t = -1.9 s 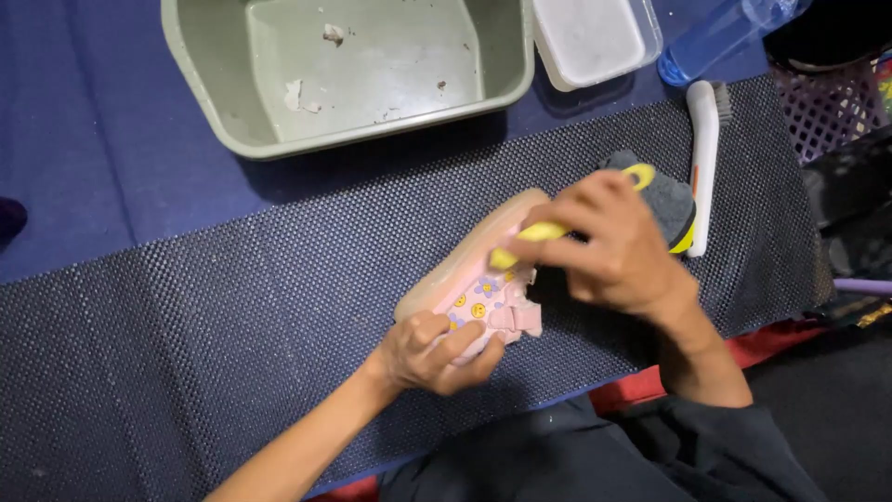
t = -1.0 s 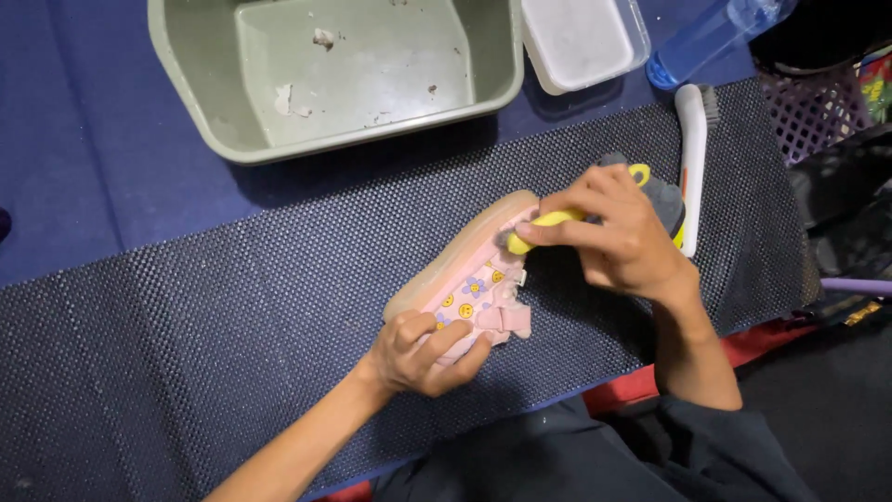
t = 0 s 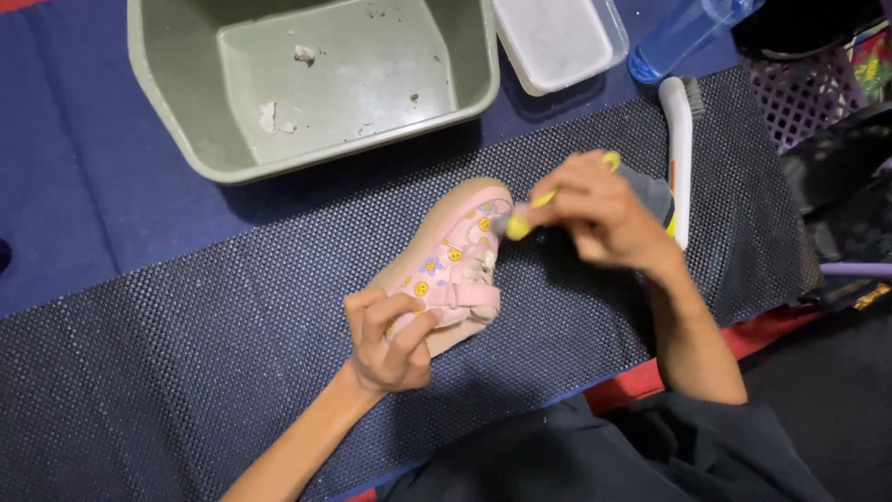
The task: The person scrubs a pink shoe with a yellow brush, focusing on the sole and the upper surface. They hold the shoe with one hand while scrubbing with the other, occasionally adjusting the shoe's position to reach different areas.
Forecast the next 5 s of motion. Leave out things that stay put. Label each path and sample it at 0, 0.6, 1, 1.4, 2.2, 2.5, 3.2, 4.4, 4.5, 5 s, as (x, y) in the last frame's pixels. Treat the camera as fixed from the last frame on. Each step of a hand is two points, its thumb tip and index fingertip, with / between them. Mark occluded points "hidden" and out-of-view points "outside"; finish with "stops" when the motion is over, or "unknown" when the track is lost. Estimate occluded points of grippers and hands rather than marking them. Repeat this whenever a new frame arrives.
pink patterned shoe: (439, 271) (435, 269) (446, 276) (450, 278) (451, 282) (453, 283) (453, 284) (444, 273) (440, 271) (426, 259)
yellow brush: (562, 195) (556, 184) (561, 177) (563, 183) (575, 171) (560, 182) (586, 170) (574, 176) (551, 203) (551, 188)
left hand: (410, 331)/(437, 313) (401, 327)/(424, 305) (438, 355)/(460, 331) (450, 357)/(465, 333) (462, 362)/(474, 338) (460, 365)/(479, 343) (464, 360)/(481, 342) (437, 349)/(462, 328) (416, 338)/(439, 317) (386, 312)/(408, 289)
right hand: (546, 202)/(531, 229) (537, 191)/(521, 199) (543, 181)/(532, 168) (550, 191)/(534, 196) (562, 178)/(544, 190) (548, 188)/(521, 204) (575, 178)/(517, 197) (570, 186)/(530, 200) (547, 207)/(510, 233) (546, 195)/(512, 217)

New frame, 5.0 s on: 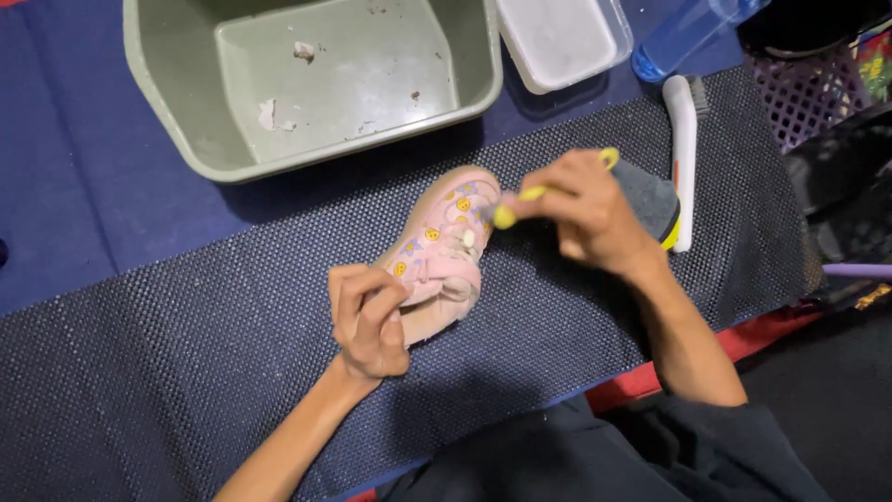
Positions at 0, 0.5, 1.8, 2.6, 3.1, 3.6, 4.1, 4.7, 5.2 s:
pink patterned shoe: (428, 259) (424, 253) (429, 257) (434, 264) (442, 269) stops
yellow brush: (555, 188) (555, 172) (536, 185) (551, 174) (561, 168) (561, 184) (544, 221) (560, 201) (525, 242)
left hand: (387, 313)/(409, 290) (378, 301)/(395, 276) (399, 317)/(419, 298) (419, 333)/(442, 313) (435, 347)/(459, 323) (438, 346)/(459, 323) (435, 348)/(458, 322) (440, 357)/(453, 329) (446, 352)/(458, 337)
right hand: (550, 195)/(515, 217) (546, 174)/(522, 190) (529, 187)/(504, 208) (539, 175)/(523, 174) (554, 179)/(519, 186) (542, 206)/(509, 214) (527, 256)/(487, 275) (548, 214)/(486, 236) (508, 266)/(465, 283)

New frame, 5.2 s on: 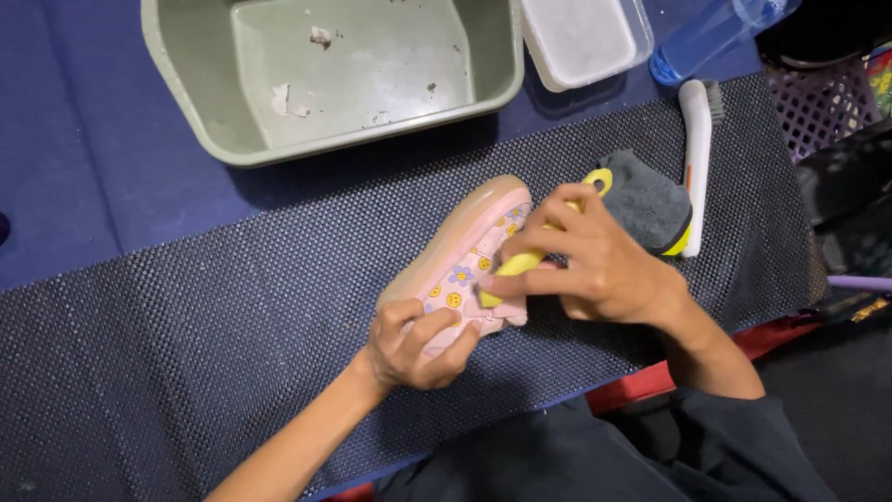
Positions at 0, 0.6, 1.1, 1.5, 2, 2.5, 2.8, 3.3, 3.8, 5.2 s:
yellow brush: (545, 240) (572, 206) (535, 225) (533, 218) (544, 235) (552, 238) (559, 231) (582, 211) (580, 194) (589, 173)
left hand: (458, 347)/(470, 333) (452, 349)/(468, 331) (456, 347)/(475, 334) (458, 345)/(478, 335) (472, 336)/(481, 338) (467, 338)/(480, 337) (471, 331)/(480, 337) (469, 355)/(488, 336) (468, 348)/(486, 336) (470, 344)/(487, 336)
right hand: (527, 264)/(483, 279) (559, 214)/(498, 239) (519, 248)/(475, 281) (520, 246)/(470, 265) (534, 261)/(475, 267) (530, 270)/(491, 272) (560, 247)/(503, 262) (573, 221)/(533, 250) (563, 224)/(520, 220) (582, 180)/(538, 193)

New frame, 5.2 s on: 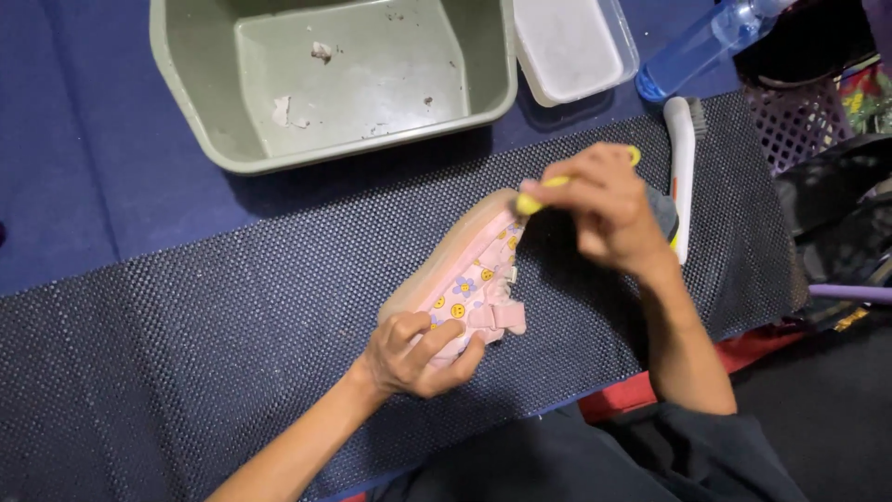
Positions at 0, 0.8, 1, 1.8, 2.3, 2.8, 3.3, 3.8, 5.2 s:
yellow brush: (578, 180) (559, 191) (549, 198) (572, 176) (576, 171) (579, 175) (577, 173) (563, 189) (546, 205)
right hand: (572, 187)/(530, 200) (563, 227)/(490, 216) (554, 216)/(478, 224) (576, 209)/(508, 204) (585, 196)/(505, 189) (581, 206)/(500, 198) (566, 207)/(510, 195) (567, 217)/(492, 216) (524, 215)/(468, 236)

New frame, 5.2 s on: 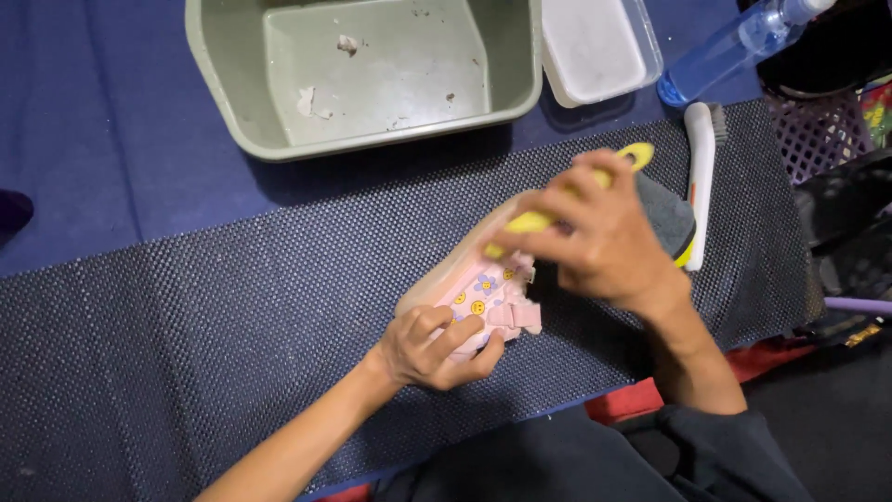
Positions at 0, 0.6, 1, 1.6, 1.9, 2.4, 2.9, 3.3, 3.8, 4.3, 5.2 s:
yellow brush: (567, 204) (583, 194) (577, 191) (610, 168) (609, 168) (599, 179) (600, 175) (595, 185) (580, 201) (563, 209) (580, 212)
right hand: (544, 213)/(488, 231) (566, 212)/(503, 224) (579, 204)/(506, 209) (615, 190)/(543, 182) (600, 172)/(561, 187) (580, 183)/(562, 186) (585, 179)/(569, 193) (593, 197)/(550, 217) (571, 211)/(505, 222) (514, 232)/(486, 234) (553, 223)/(502, 238)

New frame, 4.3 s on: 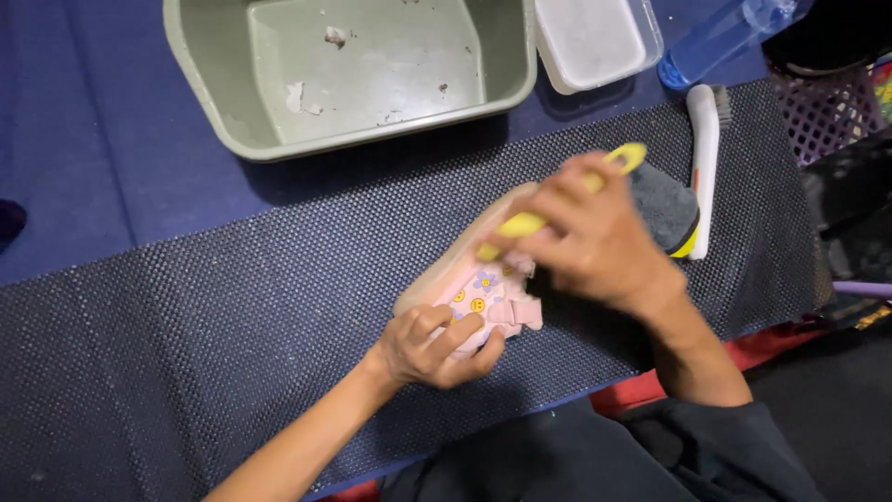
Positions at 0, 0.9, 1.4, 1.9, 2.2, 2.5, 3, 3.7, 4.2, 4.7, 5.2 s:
pink patterned shoe: (475, 273) (472, 265) (469, 262) (468, 263) (468, 261) (463, 259) (461, 247) (474, 265) (466, 265) (462, 266) (456, 268)
yellow brush: (560, 205) (579, 208) (581, 206) (586, 200) (592, 191) (586, 199) (589, 193) (600, 238) (580, 243) (587, 216) (573, 231)
left hand: (485, 334)/(494, 337) (467, 335)/(487, 328) (467, 347)/(479, 322) (464, 342)/(477, 323) (463, 347)/(476, 320) (451, 339)/(464, 307) (419, 289)/(433, 267) (458, 260)/(448, 236) (481, 276)/(453, 269) (473, 273)/(458, 263) (472, 274)/(459, 265)
right hand: (511, 229)/(483, 232) (550, 219)/(499, 235) (570, 216)/(512, 236) (577, 220)/(521, 228) (592, 209)/(538, 211) (596, 218)/(534, 229) (595, 211)/(530, 217) (572, 266)/(553, 229) (557, 290)/(533, 284) (554, 238)/(536, 249) (551, 258)/(533, 274)

